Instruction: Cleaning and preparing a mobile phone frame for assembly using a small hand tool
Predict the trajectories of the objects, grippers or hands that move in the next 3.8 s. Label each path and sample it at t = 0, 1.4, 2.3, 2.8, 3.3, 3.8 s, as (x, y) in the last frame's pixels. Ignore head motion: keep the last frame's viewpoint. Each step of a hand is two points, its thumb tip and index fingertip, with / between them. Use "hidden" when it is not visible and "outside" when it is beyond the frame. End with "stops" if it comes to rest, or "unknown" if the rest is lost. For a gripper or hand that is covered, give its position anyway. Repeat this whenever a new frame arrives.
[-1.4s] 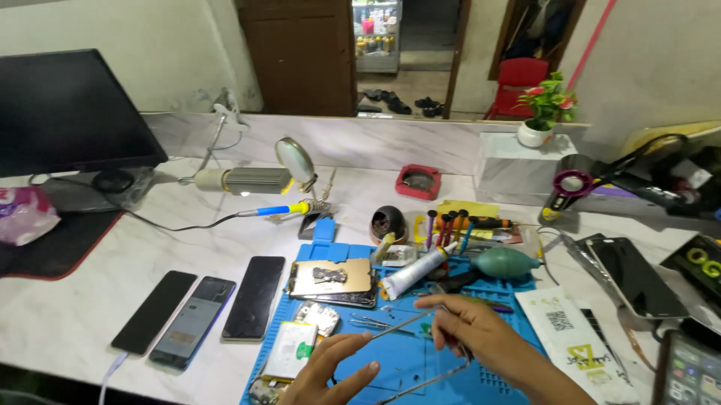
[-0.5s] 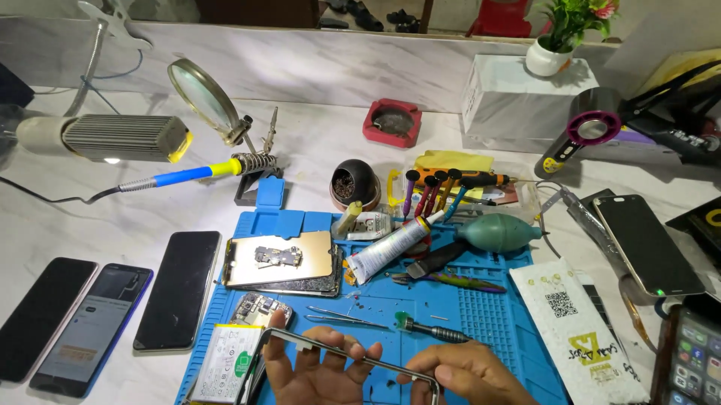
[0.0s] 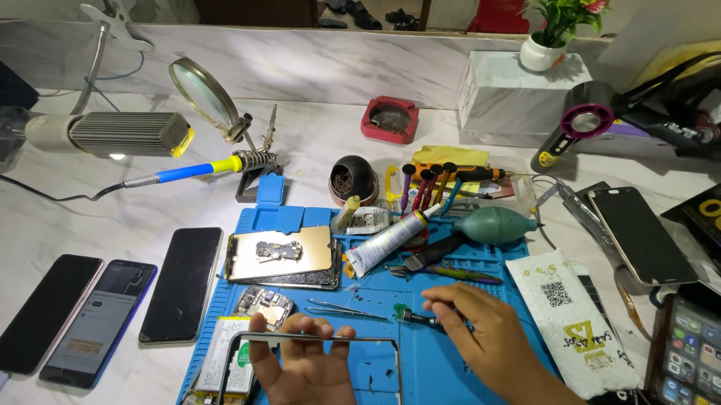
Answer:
thin metal phone frame: (313, 371) (352, 361) (390, 363) (391, 365) (384, 366) (371, 367)
silver curved tweezers: (344, 311) (423, 325) (459, 356) (452, 361) (445, 358) (443, 369)
gray metal precision screwdriver: (434, 323) hidden (448, 311) stops
left hand: (256, 346)/(253, 318) (343, 354)/(305, 289) (366, 341)/(370, 298) (344, 330)/(372, 300) (341, 337)/(367, 301) (320, 345)/(347, 303)
right hand: (437, 307)/(422, 295) (414, 330)/(407, 324) (421, 342)/(420, 340) (417, 350)/(415, 346) (415, 346)/(409, 344) (410, 354)/(408, 361)

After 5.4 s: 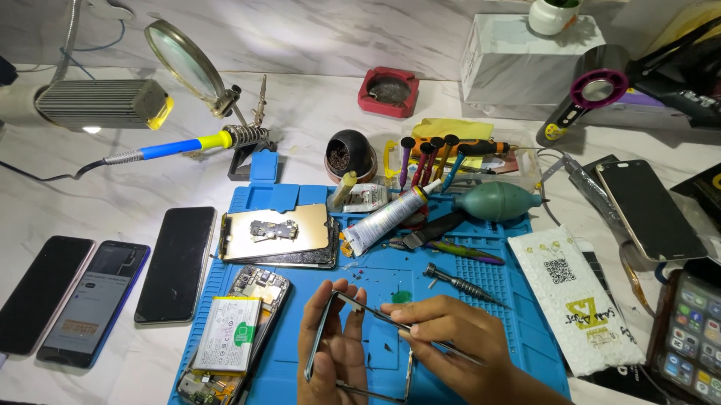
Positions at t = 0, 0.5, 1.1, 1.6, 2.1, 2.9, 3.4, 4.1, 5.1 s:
thin metal phone frame: (360, 347) (334, 359) (349, 355) (362, 356) (363, 353) (358, 351) (352, 351) (357, 352) (358, 352)
silver curved tweezers: (442, 344) (433, 312) (447, 332) (446, 353) (446, 349) (445, 334) (443, 326) (452, 347) (444, 350)
right hand: (403, 342)/(411, 339) (455, 351)/(429, 314) (420, 334)/(417, 336) (411, 347)/(407, 344) (413, 344)/(412, 350) (420, 339)/(410, 335) (416, 334)/(410, 334) (412, 346)/(410, 335) (419, 350)/(405, 344)

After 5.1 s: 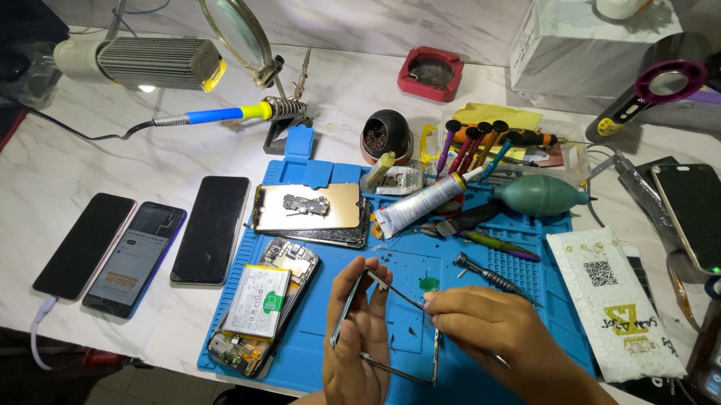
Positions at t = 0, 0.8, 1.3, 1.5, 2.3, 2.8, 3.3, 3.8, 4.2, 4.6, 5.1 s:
silver curved tweezers: (471, 335) (493, 335) (483, 340) (482, 346) (458, 334) (484, 321) (481, 319) (471, 309) (471, 306) (466, 302) (480, 305)
left hand: (345, 320)/(361, 263) (349, 327)/(368, 269) (352, 333)/(372, 273) (353, 337)/(375, 274) (351, 330)/(368, 269) (353, 332)/(372, 271) (355, 334)/(376, 273) (348, 322)/(367, 267) (348, 321)/(358, 265) stops
right hand: (445, 333)/(431, 326) (445, 328)/(443, 321) (432, 325)/(431, 323) (431, 326)/(429, 324) (436, 325)/(426, 322) (448, 313)/(448, 310) (441, 313)/(445, 313) (438, 311)/(441, 311) (445, 315)/(447, 315) (445, 311)/(444, 311) (446, 308)/(451, 307)

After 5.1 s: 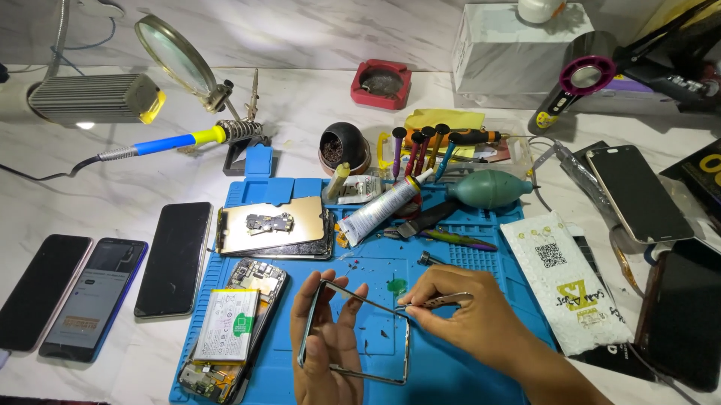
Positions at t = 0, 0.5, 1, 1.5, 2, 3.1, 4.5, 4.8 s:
thin metal phone frame: (356, 334) (358, 333) (357, 333) (359, 334) (357, 335) (341, 343) (382, 348) (385, 353)
silver curved tweezers: (437, 301) (434, 299) (436, 300) (434, 299) (432, 300) (436, 282) (427, 311) (420, 317)
left hand: (309, 335)/(317, 275) (311, 334)/(319, 275) (309, 335)/(320, 276) (313, 334)/(319, 277) (310, 337)/(318, 279) (256, 378)/(252, 363) (379, 324)/(364, 319) (380, 324)/(364, 322)
right hand: (407, 308)/(411, 308) (403, 308)/(409, 308) (405, 308)/(412, 311) (411, 314)/(414, 313) (410, 311)/(418, 315) (414, 297)/(405, 317) (405, 315)/(405, 315) (397, 319)/(391, 313)

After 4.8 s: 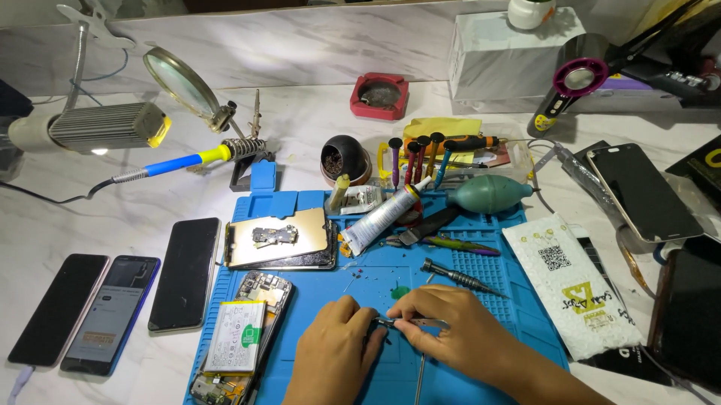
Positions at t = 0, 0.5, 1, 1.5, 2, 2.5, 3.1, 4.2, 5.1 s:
thin metal phone frame: (389, 360) (391, 362) (390, 365) (386, 371) (362, 367) (357, 347) (372, 347) stops
silver curved tweezers: (419, 322) (416, 322) (415, 324) (440, 313) (466, 283) (444, 341) (436, 351) (422, 342) (450, 358)
left hand: (383, 331)/(367, 330) (379, 331)/(371, 333) (377, 333)/(371, 335) (385, 329)/(377, 331) (338, 350)/(329, 342) (311, 362)/(328, 349) (346, 360)/(357, 334) (349, 370)/(370, 361) (343, 365)/(362, 353)
right hand: (396, 325)/(390, 319) (395, 325)/(393, 322) (407, 328)/(408, 333) (416, 315)/(419, 322) (438, 278)/(437, 288) (410, 328)/(409, 320) (415, 343)/(408, 336) (420, 357)/(413, 353) (420, 343)/(412, 345)

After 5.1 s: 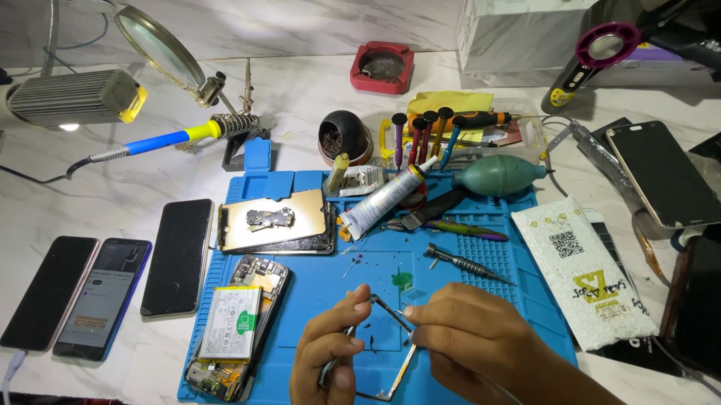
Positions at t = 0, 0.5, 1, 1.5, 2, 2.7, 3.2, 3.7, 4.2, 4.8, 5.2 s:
silver curved tweezers: (456, 358) (467, 360) (467, 360) (465, 357) (458, 358) (460, 356) (460, 358) (438, 336) (420, 319) stops
left hand: (340, 364)/(361, 350) (340, 360)/(358, 342) (340, 362)/(362, 345) (339, 366)/(359, 344) (334, 365)/(357, 344) (335, 364)/(358, 343) (336, 363)/(358, 346) (337, 363)/(357, 342) (332, 386)/(311, 314) (339, 393)/(330, 320) (340, 399)/(335, 322)
right hand: (423, 340)/(415, 342) (422, 334)/(415, 336) (426, 340)/(421, 342) (426, 342)/(422, 347) (425, 353)/(424, 356) (427, 353)/(428, 360) (425, 350)/(425, 356) (442, 365)/(422, 349) (429, 354)/(408, 335) (436, 358)/(411, 341) (432, 355)/(408, 346)

